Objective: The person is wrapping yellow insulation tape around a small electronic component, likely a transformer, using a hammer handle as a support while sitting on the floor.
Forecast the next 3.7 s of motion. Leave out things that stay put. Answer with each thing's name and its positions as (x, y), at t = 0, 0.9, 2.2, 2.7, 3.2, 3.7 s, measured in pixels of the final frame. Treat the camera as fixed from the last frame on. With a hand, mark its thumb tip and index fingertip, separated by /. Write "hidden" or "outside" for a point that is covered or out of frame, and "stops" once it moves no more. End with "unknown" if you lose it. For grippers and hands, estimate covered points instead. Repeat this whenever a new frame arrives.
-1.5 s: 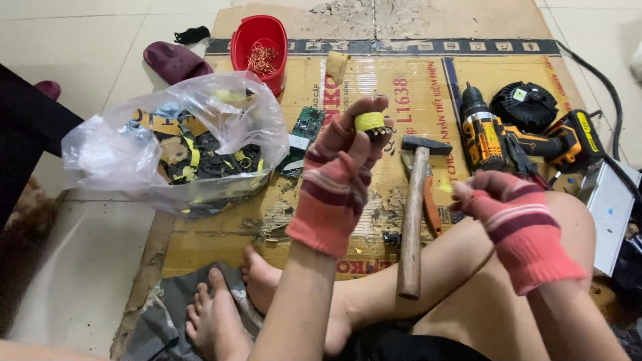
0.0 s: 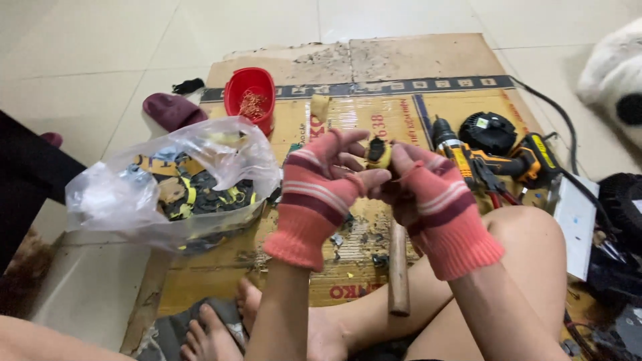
small transformer with yellow tape: (378, 152) (359, 149) (355, 158) stops
hammer with wooden handle: (398, 239) (403, 229) (390, 190) (390, 190) (403, 118) (420, 193)
left hand: (389, 175)/(366, 133) (362, 155)/(359, 149) (331, 185)/(328, 191) (328, 194)/(328, 199) stops
right hand: (394, 147)/(389, 146) (388, 223)/(389, 224) (371, 191)/(381, 170) (375, 189)/(384, 167) (385, 188)/(388, 173) (410, 183)/(421, 166)

